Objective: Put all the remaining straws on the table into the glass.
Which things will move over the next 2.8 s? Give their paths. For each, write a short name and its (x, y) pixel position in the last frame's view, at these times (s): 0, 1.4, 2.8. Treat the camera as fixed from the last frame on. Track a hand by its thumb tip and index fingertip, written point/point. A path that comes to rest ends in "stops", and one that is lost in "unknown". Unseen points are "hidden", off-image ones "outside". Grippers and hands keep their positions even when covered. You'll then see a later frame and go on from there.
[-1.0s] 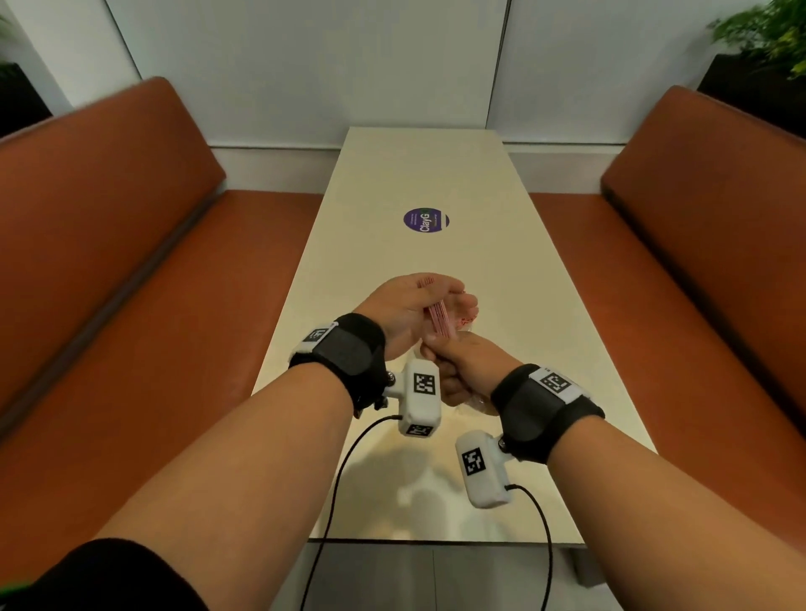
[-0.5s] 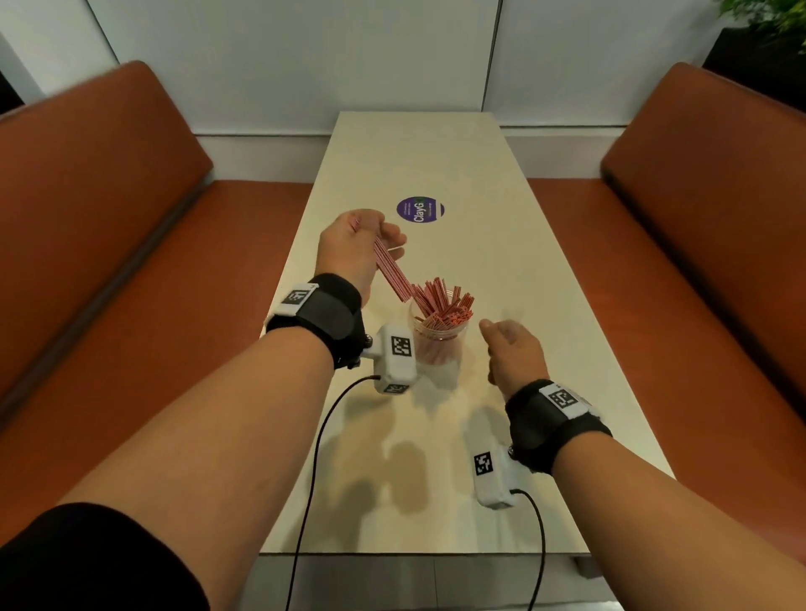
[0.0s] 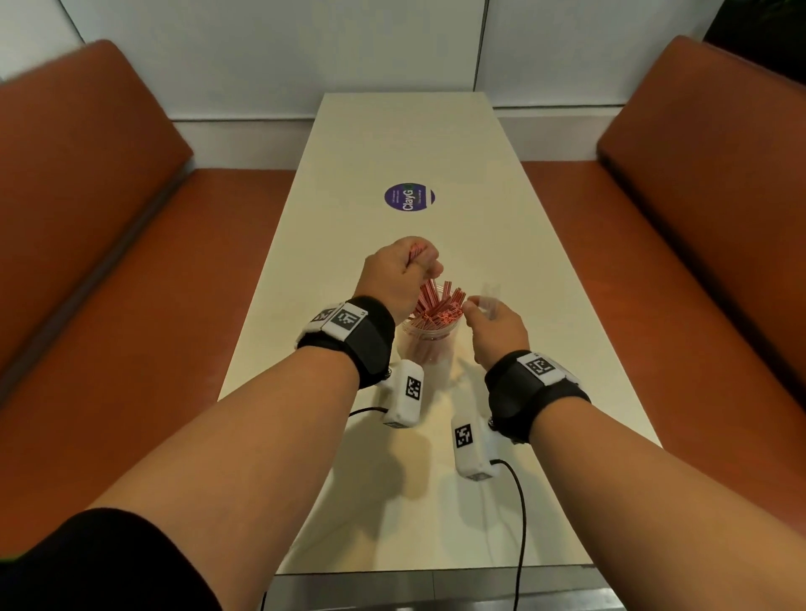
clear plastic wrapper: (489, 302) (481, 296) (420, 304)
left hand: (427, 250)/(437, 255) (448, 293)/(435, 253) (418, 283)/(419, 292)
right hand: (462, 298)/(459, 300) (460, 301)/(451, 301) (434, 231)/(392, 238)

